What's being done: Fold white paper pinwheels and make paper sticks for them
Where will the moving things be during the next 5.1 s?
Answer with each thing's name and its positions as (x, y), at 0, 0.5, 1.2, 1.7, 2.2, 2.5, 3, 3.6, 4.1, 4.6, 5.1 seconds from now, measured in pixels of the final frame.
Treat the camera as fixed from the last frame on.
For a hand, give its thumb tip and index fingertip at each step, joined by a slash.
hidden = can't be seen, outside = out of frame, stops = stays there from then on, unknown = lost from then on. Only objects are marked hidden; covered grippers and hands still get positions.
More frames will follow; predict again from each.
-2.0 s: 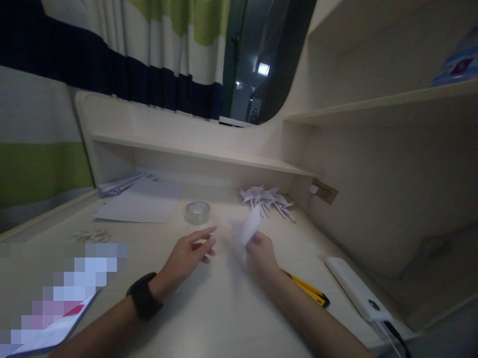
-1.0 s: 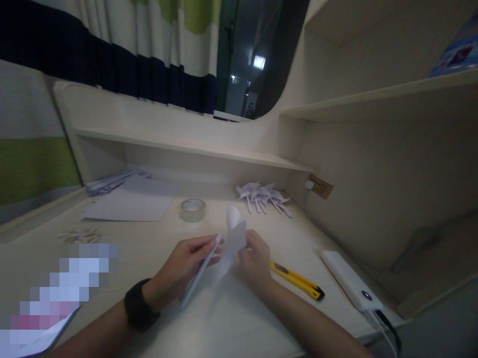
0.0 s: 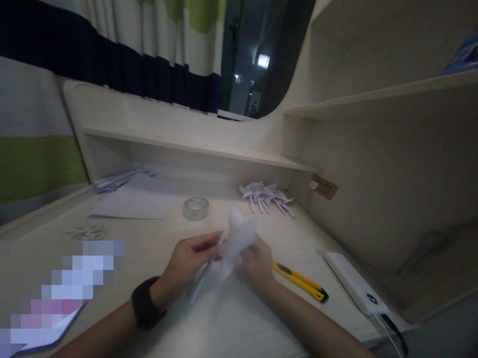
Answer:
white paper pinwheel: (238, 240) (238, 237) (230, 251) (232, 249) (235, 246) (235, 246) (233, 249) (232, 250) (228, 255) stops
rolled white paper stick: (204, 273) (221, 242) (202, 288) (201, 292) (203, 284) (207, 289) (208, 288) (206, 284) (200, 311) (207, 315) (208, 313)
left hand: (225, 247)/(225, 234) (223, 248)/(226, 236) (223, 246)/(226, 237) (223, 248)/(227, 238) (224, 251)/(225, 239) (222, 247)/(224, 239) (223, 248)/(226, 244) (217, 239)/(215, 250) (216, 244)/(212, 256) stops
right hand: (237, 242)/(233, 245) (236, 246)/(232, 244) (242, 249)/(235, 249) (243, 252)/(236, 249) (240, 248)/(236, 248) (240, 246)/(236, 249) (237, 249)/(234, 252) (240, 251)/(236, 255) (237, 255)/(233, 259) (238, 255)/(232, 259) (234, 254)/(233, 261)

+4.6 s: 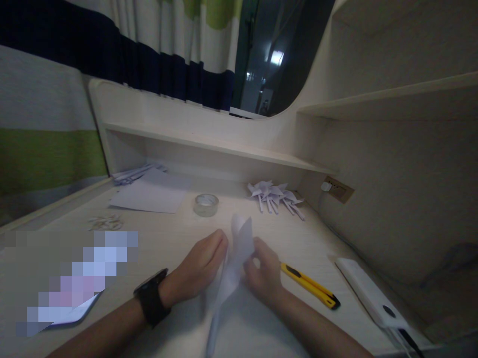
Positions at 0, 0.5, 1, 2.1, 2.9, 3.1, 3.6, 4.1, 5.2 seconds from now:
white paper pinwheel: (239, 252) (240, 252) (241, 252) (243, 252) (236, 260) (235, 260) (236, 259) (235, 255) (235, 254)
rolled white paper stick: (217, 310) (217, 309) (224, 311) (224, 313) (232, 318) (228, 316) (227, 315) (224, 311) (218, 312)
left hand: (228, 241)/(223, 256) (229, 243)/(223, 256) (230, 241)/(225, 257) (235, 250)/(238, 249) (228, 253)/(226, 268) (228, 252)/(223, 269) (229, 250)/(224, 267) (232, 253)/(236, 262) (230, 251)/(233, 261)

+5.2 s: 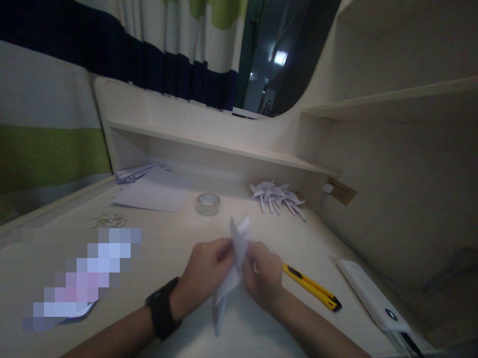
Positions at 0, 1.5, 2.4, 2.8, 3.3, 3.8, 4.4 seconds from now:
white paper pinwheel: (238, 254) (234, 239) (258, 218) (245, 218) (246, 211) (245, 206) (244, 204)
rolled white paper stick: (220, 310) (209, 284) (237, 242) (233, 257) (235, 251) (233, 247) (236, 245)
left hand: (233, 250)/(236, 260) (234, 241)/(243, 242) (234, 248)/(240, 245) (240, 252)/(240, 256) (238, 256)/(238, 257) (235, 249)/(235, 249) (239, 249)/(237, 255)
right hand: (247, 255)/(241, 255) (250, 240)/(246, 230) (268, 222)/(274, 216) (254, 230)/(261, 225) (256, 231)/(260, 232) (266, 221)/(265, 220) (259, 230)/(259, 239)

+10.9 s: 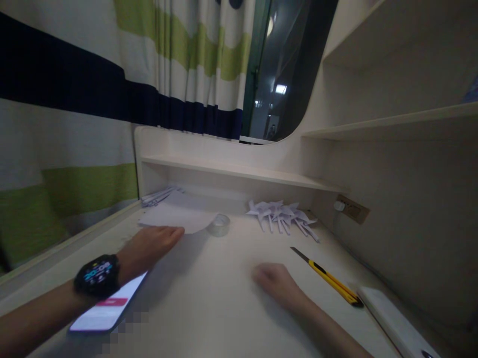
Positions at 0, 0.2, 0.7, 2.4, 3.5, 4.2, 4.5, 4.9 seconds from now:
white paper sheet: (179, 214) (187, 241) (207, 287) (251, 274) (261, 279) (259, 280) (261, 276) (251, 275)
clear tape roll: (219, 225) (219, 225) (219, 225) hidden hidden (212, 235) (215, 235) (217, 236)
left hand: (168, 241)/(178, 241) (195, 282)/(213, 275) (250, 336)/(259, 324) unknown
right hand: (253, 270)/(257, 286) (232, 242)/(227, 256) (239, 257)/(241, 261) (255, 239)/(250, 241) (225, 309)/(221, 267) (224, 240)/(233, 241) (227, 231)/(233, 234) (238, 231)/(240, 240)

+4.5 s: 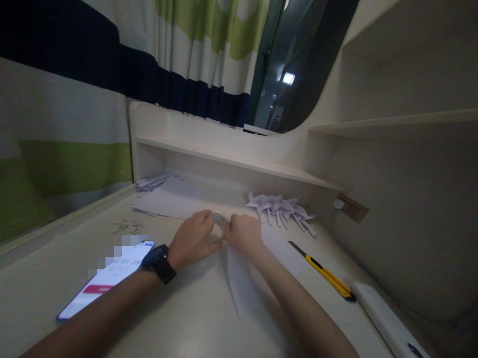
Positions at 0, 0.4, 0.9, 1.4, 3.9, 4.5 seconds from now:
white paper sheet: (261, 268) (251, 266) (254, 267) (248, 264) (251, 232) (256, 231)
clear tape roll: (217, 226) (219, 227) (219, 227) (220, 227) (215, 239) (214, 239)
left hand: (220, 241)/(218, 229) (219, 242)/(215, 232) (217, 242)/(214, 232) (217, 243)/(215, 232) (210, 257)/(221, 229) (209, 257)/(218, 228)
right hand: (229, 223)/(234, 225) (239, 222)/(241, 232) (242, 225)/(244, 236) (246, 225)/(249, 236) (266, 227)/(264, 236) (277, 224)/(275, 230)

